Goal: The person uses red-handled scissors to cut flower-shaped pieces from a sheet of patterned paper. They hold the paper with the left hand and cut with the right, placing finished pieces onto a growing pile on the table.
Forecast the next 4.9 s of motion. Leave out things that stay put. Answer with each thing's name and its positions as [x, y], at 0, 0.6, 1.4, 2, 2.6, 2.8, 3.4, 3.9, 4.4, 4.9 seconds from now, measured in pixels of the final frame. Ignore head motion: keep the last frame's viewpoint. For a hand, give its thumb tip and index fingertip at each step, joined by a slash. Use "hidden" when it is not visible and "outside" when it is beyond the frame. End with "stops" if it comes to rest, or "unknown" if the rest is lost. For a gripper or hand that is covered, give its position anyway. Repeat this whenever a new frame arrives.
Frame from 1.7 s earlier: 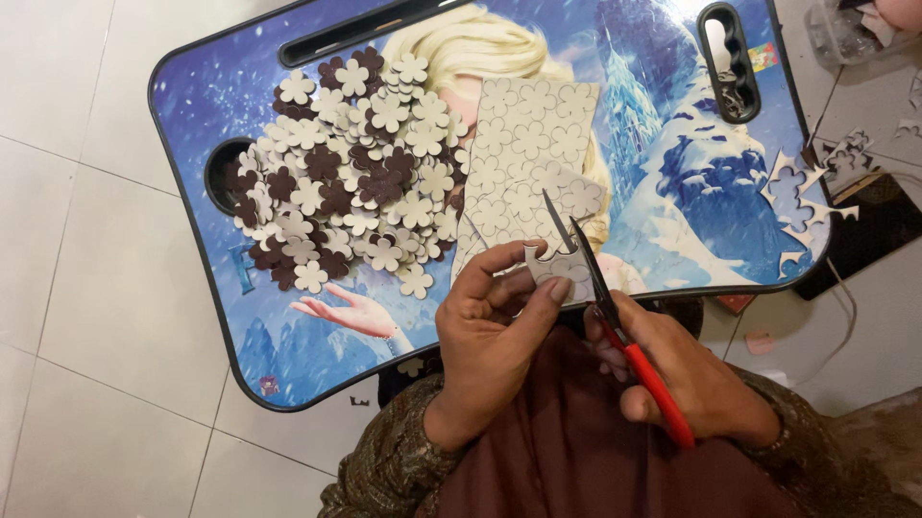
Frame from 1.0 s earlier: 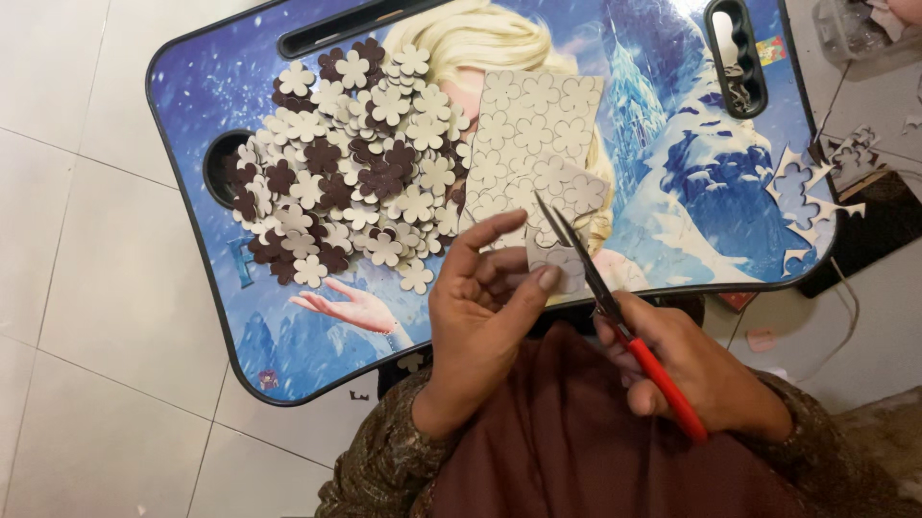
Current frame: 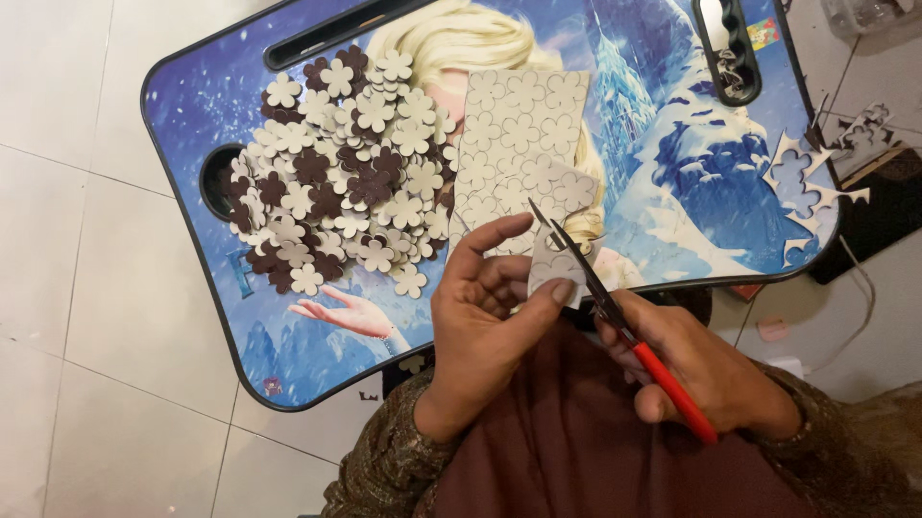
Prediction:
small flower-patterned paper piece: [558, 272] [561, 284] [550, 294] [577, 284] [578, 282] [579, 281] [574, 279] [583, 286] [575, 289] [560, 295]
left hand: [560, 289]/[525, 221] [562, 298]/[526, 224] [528, 299]/[482, 218] [575, 305]/[556, 251] [581, 298]/[567, 284] [582, 296]/[568, 286] [575, 293]/[566, 276] [581, 291]/[564, 264] [563, 293]/[543, 249] [540, 286]/[513, 242]
right hand: [650, 406]/[610, 346] [652, 416]/[588, 303] [652, 433]/[618, 347] [652, 411]/[579, 281] [646, 400]/[578, 275] [642, 395]/[577, 271] [632, 403]/[572, 287] [643, 404]/[587, 266] [654, 407]/[581, 305] [664, 421]/[631, 362]

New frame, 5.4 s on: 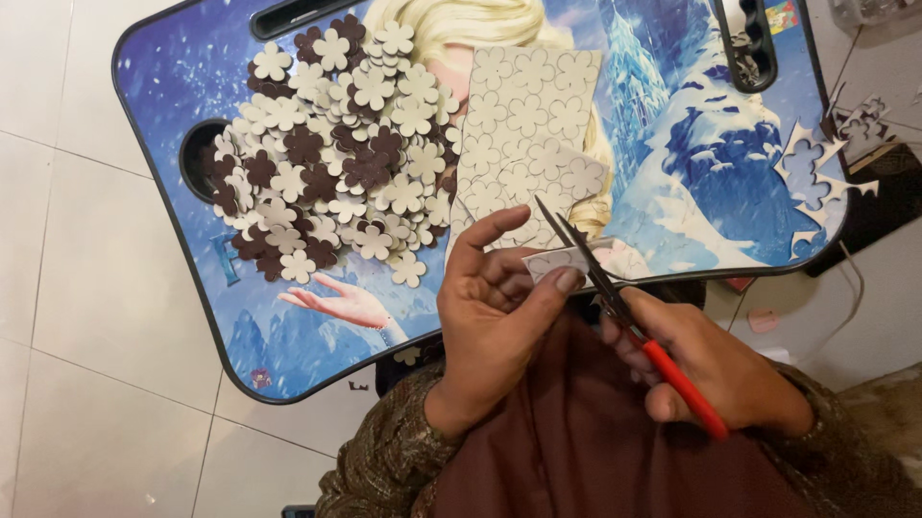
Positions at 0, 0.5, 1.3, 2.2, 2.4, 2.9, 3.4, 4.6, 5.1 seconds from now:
red-handled scissors: [625, 318] [631, 321] [630, 321] [634, 326] [633, 326] [628, 327] [635, 308] [645, 311] [642, 314]
small flower-patterned paper piece: [556, 266] [569, 276] [562, 268] [565, 269] [565, 269] [567, 266] [591, 268] [605, 278] [587, 280]
left hand: [564, 277]/[526, 211] [577, 290]/[540, 218] [564, 279]/[514, 206] [560, 283]/[504, 199] [557, 278]/[497, 196] [541, 275]/[494, 206] [600, 289]/[582, 241] [594, 283]/[580, 238] [573, 280]/[554, 225]
right hand: [656, 410]/[609, 337] [662, 414]/[601, 313] [658, 413]/[594, 311] [665, 414]/[615, 335] [665, 418]/[620, 345] [662, 419]/[618, 339] [666, 391]/[587, 290] [686, 389]/[601, 289] [689, 398]/[615, 324]

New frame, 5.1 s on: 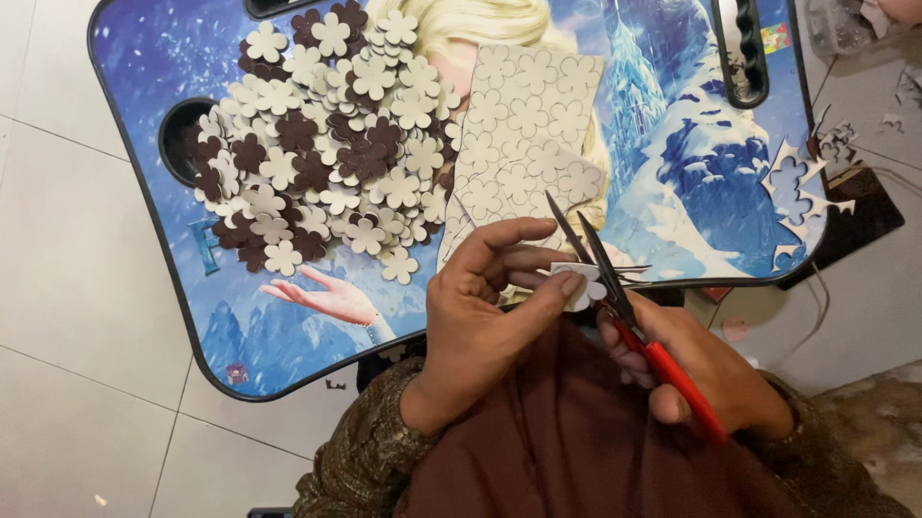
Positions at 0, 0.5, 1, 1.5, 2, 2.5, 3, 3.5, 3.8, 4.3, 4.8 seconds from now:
red-handled scissors: [630, 319] [625, 322] [625, 309] [621, 309] [616, 315] [616, 313] [617, 320] [623, 314] [640, 316] [657, 324] [658, 317]
small flower-patterned paper piece: [579, 283] [567, 275] [540, 258] [534, 245] [559, 257] [565, 256] [560, 255] [570, 243] [596, 261] [615, 266] [618, 266]
left hand: [565, 282]/[548, 227] [554, 273]/[534, 223] [523, 237]/[511, 193] [534, 255]/[528, 225] [560, 273]/[537, 220] [567, 273]/[539, 222] [554, 273]/[524, 207] [558, 270]/[516, 197] [586, 285]/[556, 210] [597, 287]/[573, 191] [601, 278]/[560, 177]
right hand: [677, 403]/[601, 329] [650, 405]/[619, 349] [647, 385]/[615, 342] [637, 393]/[591, 315] [631, 400]/[580, 303] [640, 392]/[578, 300] [645, 403]/[598, 338] [642, 401]/[606, 335] [668, 409]/[594, 295] [695, 419]/[632, 336] [699, 406]/[613, 287]

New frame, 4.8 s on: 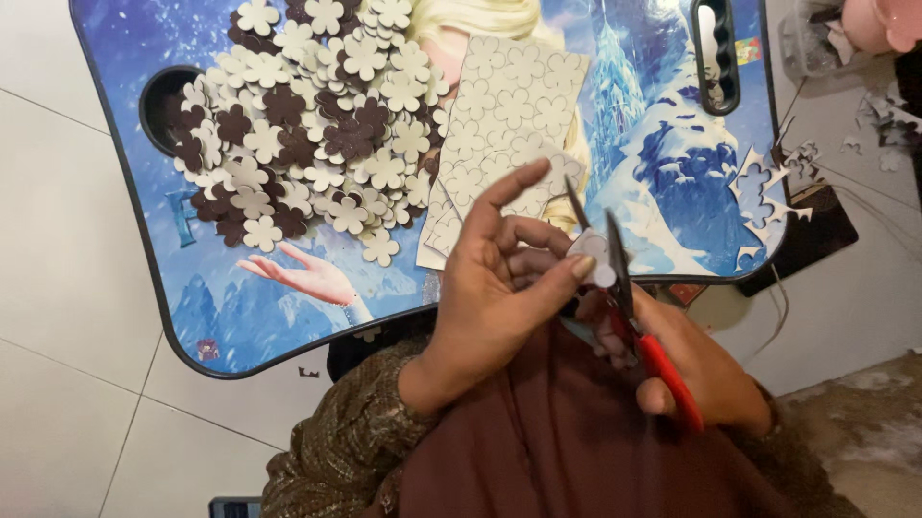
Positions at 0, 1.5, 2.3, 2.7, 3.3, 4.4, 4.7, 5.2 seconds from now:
red-handled scissors: [628, 311] [628, 299] [640, 303] [639, 309] [632, 317] [650, 308] [647, 309] [639, 309]
small flower-patterned paper piece: [592, 258] [608, 261] [618, 272] [604, 273] [583, 269] [612, 261] [608, 257] [602, 246]
left hand: [576, 268]/[542, 170] [596, 276]/[591, 241] [610, 279]/[605, 240] [591, 271]/[583, 229] [570, 260]/[556, 217] [616, 279]/[596, 199] [606, 273]/[586, 192] [588, 250]/[555, 177]
right hand: [661, 392]/[588, 283] [649, 381]/[574, 283] [690, 395]/[587, 280] [690, 390]/[599, 328] [685, 385]/[617, 346] [692, 390]/[600, 278] [695, 393]/[605, 320] [672, 388]/[609, 328]

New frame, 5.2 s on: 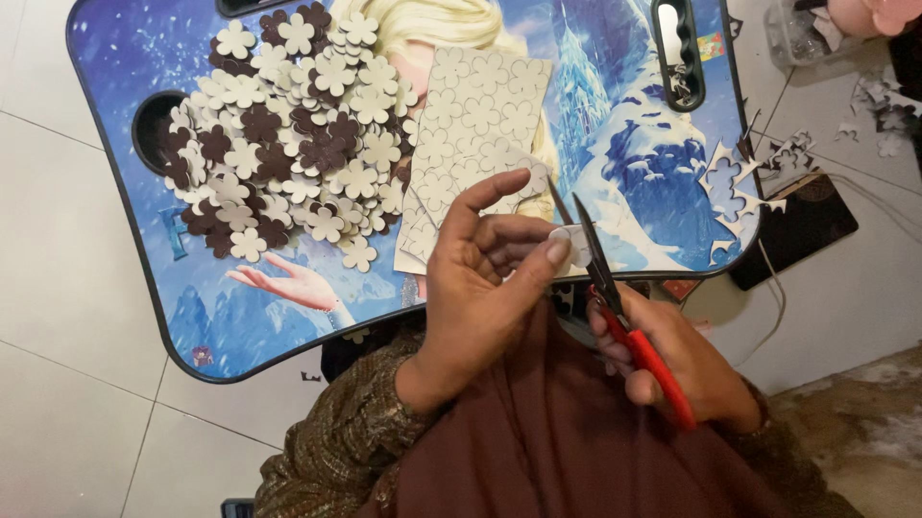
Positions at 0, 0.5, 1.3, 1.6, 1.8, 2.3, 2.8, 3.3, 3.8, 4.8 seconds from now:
red-handled scissors: [615, 307] [618, 306] [612, 316] [610, 315] [615, 306] [615, 303] [615, 300] [621, 300] [639, 307] [628, 308]
small flower-patterned paper piece: [571, 246] [576, 257] [567, 257] [567, 256] [575, 260] [583, 263] [587, 263] [595, 266] [615, 283] [579, 263]
left hand: [556, 250]/[523, 181] [572, 271]/[541, 185] [548, 261]/[507, 171] [548, 257]/[509, 169] [568, 277]/[540, 185] [578, 269]/[562, 211] [587, 276]/[569, 214] [586, 262]/[564, 201] [606, 279]/[575, 190] [567, 237]/[523, 153]
right hand: [641, 383]/[592, 327] [650, 388]/[573, 282] [639, 402]/[607, 342] [637, 399]/[598, 336] [645, 391]/[577, 288] [653, 386]/[572, 304] [639, 382]/[579, 303] [642, 380]/[580, 309] [673, 394]/[594, 270] [664, 392]/[616, 336]

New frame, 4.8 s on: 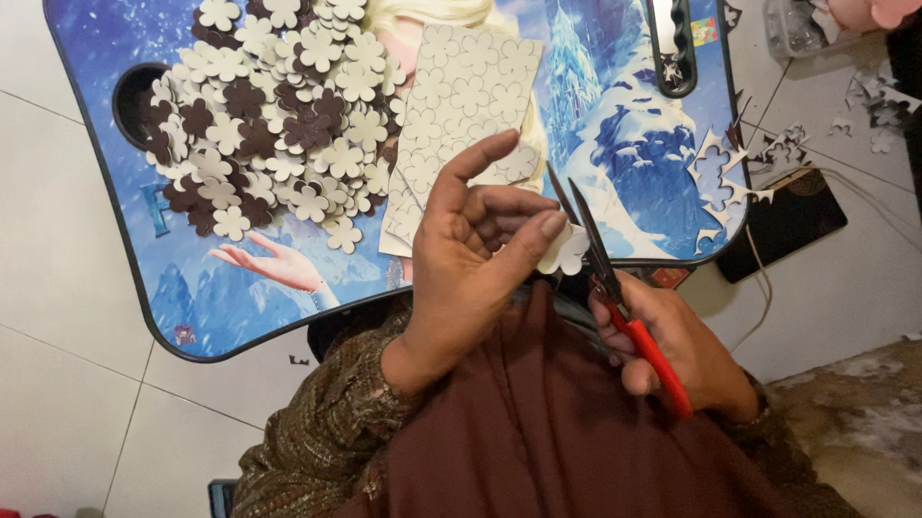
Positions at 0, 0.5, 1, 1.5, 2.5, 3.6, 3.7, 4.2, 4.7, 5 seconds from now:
small flower-patterned paper piece: [565, 249] [583, 239] [576, 236] [563, 231] [581, 239] [584, 239] [579, 240] [594, 245] [599, 249] [603, 245]
left hand: [553, 223]/[512, 136] [586, 254]/[558, 163] [572, 253]/[538, 153] [552, 232]/[513, 143] [570, 255]/[536, 154] [578, 248]/[558, 193] [573, 239]/[552, 189] [579, 250]/[580, 226] [589, 260]/[579, 230] [594, 257]/[583, 226]
right hand: [644, 379]/[602, 325] [650, 368]/[582, 258] [653, 374]/[594, 311] [644, 381]/[606, 322] [649, 379]/[582, 291] [650, 368]/[571, 283] [646, 366]/[572, 285] [658, 364]/[574, 281] [651, 363]/[573, 296] [648, 358]/[582, 290]

